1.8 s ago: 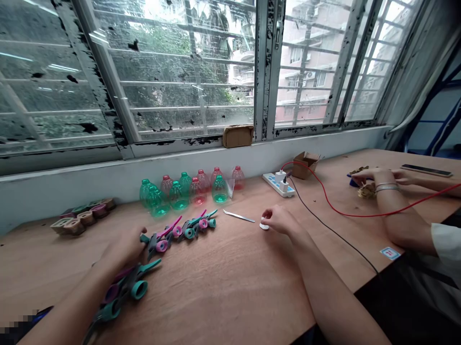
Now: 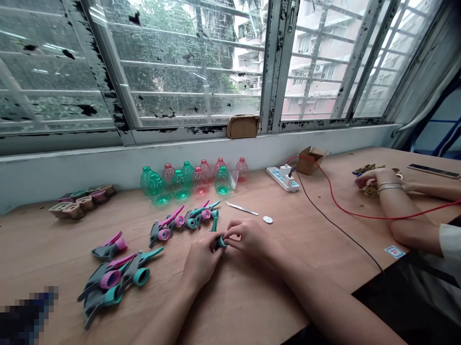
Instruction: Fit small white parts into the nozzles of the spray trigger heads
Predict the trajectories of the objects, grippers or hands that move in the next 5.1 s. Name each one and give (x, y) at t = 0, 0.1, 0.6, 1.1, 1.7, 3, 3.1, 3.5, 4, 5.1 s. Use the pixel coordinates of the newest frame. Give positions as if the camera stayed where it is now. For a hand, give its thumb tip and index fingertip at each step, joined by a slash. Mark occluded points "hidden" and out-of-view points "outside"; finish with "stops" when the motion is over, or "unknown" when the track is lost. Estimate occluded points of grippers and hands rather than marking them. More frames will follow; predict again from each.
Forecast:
teal and grey spray trigger head: (218, 241) (218, 242) (219, 241) (144, 232) (140, 238) stops
pink and grey spray trigger head: (110, 248) (110, 248) (110, 248) (111, 246) (112, 244) (214, 243) stops
left hand: (223, 247)/(228, 235) (223, 247)/(229, 236) (222, 249)/(231, 233) (143, 238)/(152, 226) (115, 252)/(125, 240) (218, 249)/(222, 240) stops
right hand: (226, 242)/(223, 242) (225, 242)/(223, 243) (227, 241)/(225, 244) (261, 224)/(261, 213) (267, 225)/(264, 220) (269, 226)/(268, 222) (269, 226)/(268, 221) (269, 226)/(267, 221) (266, 225)/(267, 223) (265, 222)/(267, 223)

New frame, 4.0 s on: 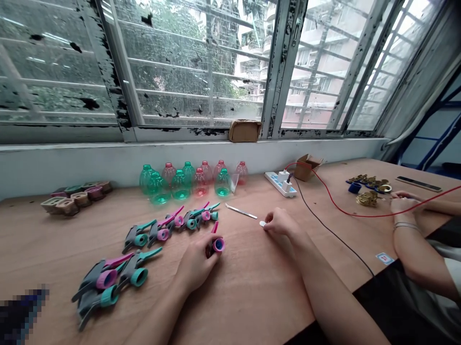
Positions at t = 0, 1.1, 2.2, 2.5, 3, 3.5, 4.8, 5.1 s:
pink and grey spray trigger head: (216, 243) (216, 244) (214, 245) (215, 246) (133, 216) (129, 237) (124, 238) (124, 238)
teal and grey spray trigger head: (134, 271) (134, 271) (134, 271) (134, 271) (134, 271) (134, 271) (213, 249) (215, 249)
small white gasket disc: (262, 223) (263, 224) (217, 245) (219, 245) (135, 217) (130, 239) (125, 239) (125, 239)
small white gasket disc: hidden hidden hidden hidden hidden hidden (249, 230) (219, 250)
left hand: (219, 249)/(224, 240) (218, 250)/(224, 240) (217, 248)/(220, 230) (219, 250)/(225, 241) (142, 226)/(145, 216) (131, 248)/(140, 239) (219, 257)/(222, 247) (222, 256)/(226, 239)
right hand: (266, 228)/(267, 226) (265, 225)/(266, 226) (221, 245)/(215, 244) (220, 246)/(216, 247) (228, 235)/(224, 232) (248, 223)/(246, 222) (249, 234)/(250, 231) (219, 250)/(218, 246)

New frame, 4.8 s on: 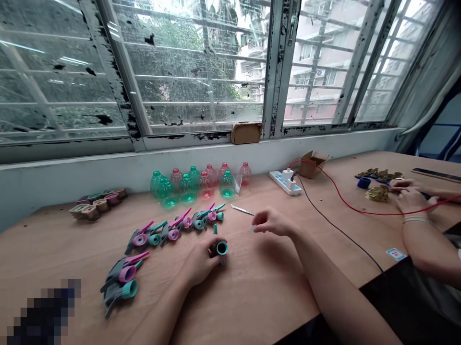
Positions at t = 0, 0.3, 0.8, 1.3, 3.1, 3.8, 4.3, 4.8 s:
teal and grey spray trigger head: (219, 247) (220, 247) (222, 246) (222, 246) (233, 217) stops
pink and grey spray trigger head: (122, 271) (122, 271) (122, 271) (122, 271) (162, 249) (221, 246) (222, 245) (218, 241)
small white gasket disc: (253, 228) (224, 248) (225, 245) hidden hidden hidden hidden hidden
left hand: (225, 254)/(227, 245) (227, 253)/(230, 237) (226, 251)/(231, 236) (227, 250)/(233, 238) (167, 255)/(174, 241) (226, 250)/(231, 241) (225, 248)/(234, 241) (218, 243)/(223, 231)
right hand: (252, 233)/(253, 230) (224, 247)/(223, 244) (226, 246)/(223, 246) (228, 244)/(228, 248) (265, 227)/(264, 226) (227, 246)/(226, 243) (226, 244)/(224, 246) (241, 228)/(244, 229)

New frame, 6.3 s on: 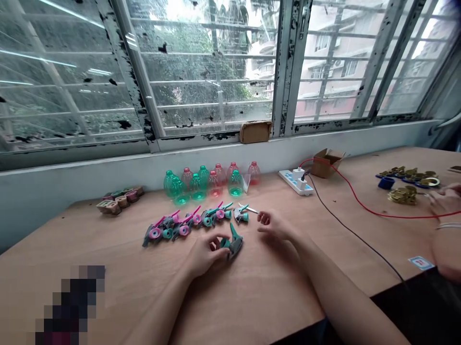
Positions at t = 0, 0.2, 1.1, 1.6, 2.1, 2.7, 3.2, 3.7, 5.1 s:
teal and grey spray trigger head: (231, 245) (222, 239) (224, 246) (223, 245) (223, 244) (224, 245) (164, 226) (141, 234) (133, 243)
small white gasket disc: hidden hidden (228, 246) (227, 246) (225, 245) (226, 245) hidden hidden (134, 244)
left hand: (230, 249)/(230, 238) (226, 246)/(231, 238) (230, 253)/(237, 241) (230, 251)/(237, 241) (228, 250)/(233, 239) (228, 253)/(235, 242) (168, 227)/(169, 217) (140, 236)/(147, 226) (214, 244)/(219, 242)
right hand: (257, 232)/(259, 225) (239, 240)/(242, 236) (230, 246)/(229, 246) (230, 244)/(230, 246) (233, 241)/(228, 241) (234, 254)/(231, 253) (256, 216)/(256, 208) (258, 213)/(255, 212) (249, 225)/(251, 226)

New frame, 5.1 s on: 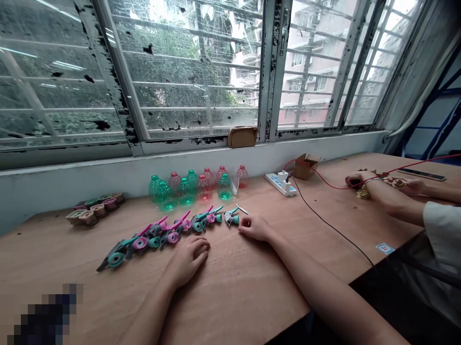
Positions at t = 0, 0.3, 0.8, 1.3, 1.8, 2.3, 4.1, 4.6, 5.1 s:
teal and grey spray trigger head: (232, 218) (232, 218) (232, 218) (232, 218) (237, 219) (220, 248) (210, 246) stops
metal tweezers: (243, 211) (244, 212) (247, 211) hidden hidden hidden (263, 203) (236, 221) (227, 237)
small white gasket disc: hidden hidden hidden hidden hidden (221, 248) (212, 246) stops
left hand: (207, 251)/(212, 249) (207, 252)/(212, 249) (208, 252)/(213, 250) (209, 251)/(212, 249) (210, 251)/(213, 247) (222, 258)/(222, 235) (215, 251)/(217, 245) (214, 251)/(216, 243) (212, 252)/(217, 241)
right hand: (241, 229)/(243, 229) (244, 221)/(243, 212) (252, 213)/(252, 215) (242, 219)/(243, 210) (237, 221)/(238, 216) (223, 258)/(214, 244) (260, 206)/(258, 210) (236, 225)/(235, 230) (230, 241)/(232, 245)

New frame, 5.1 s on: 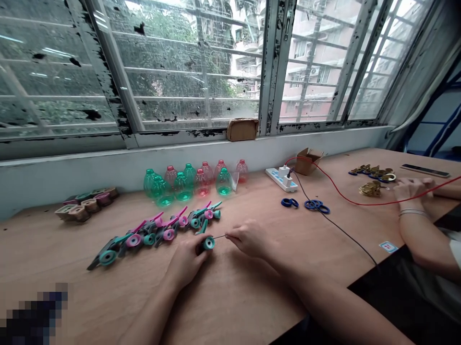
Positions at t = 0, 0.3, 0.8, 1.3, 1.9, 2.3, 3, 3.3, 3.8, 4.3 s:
metal tweezers: (224, 236) (224, 240) (226, 245) stops
right hand: (227, 238)/(230, 242) (233, 241)/(233, 247) (231, 244)/(238, 251) (229, 243)/(230, 248) (228, 247)/(234, 247) (229, 245)/(233, 248) (231, 246)/(233, 250) (229, 246)/(233, 251) (227, 246)/(223, 247) (227, 246)/(220, 245)

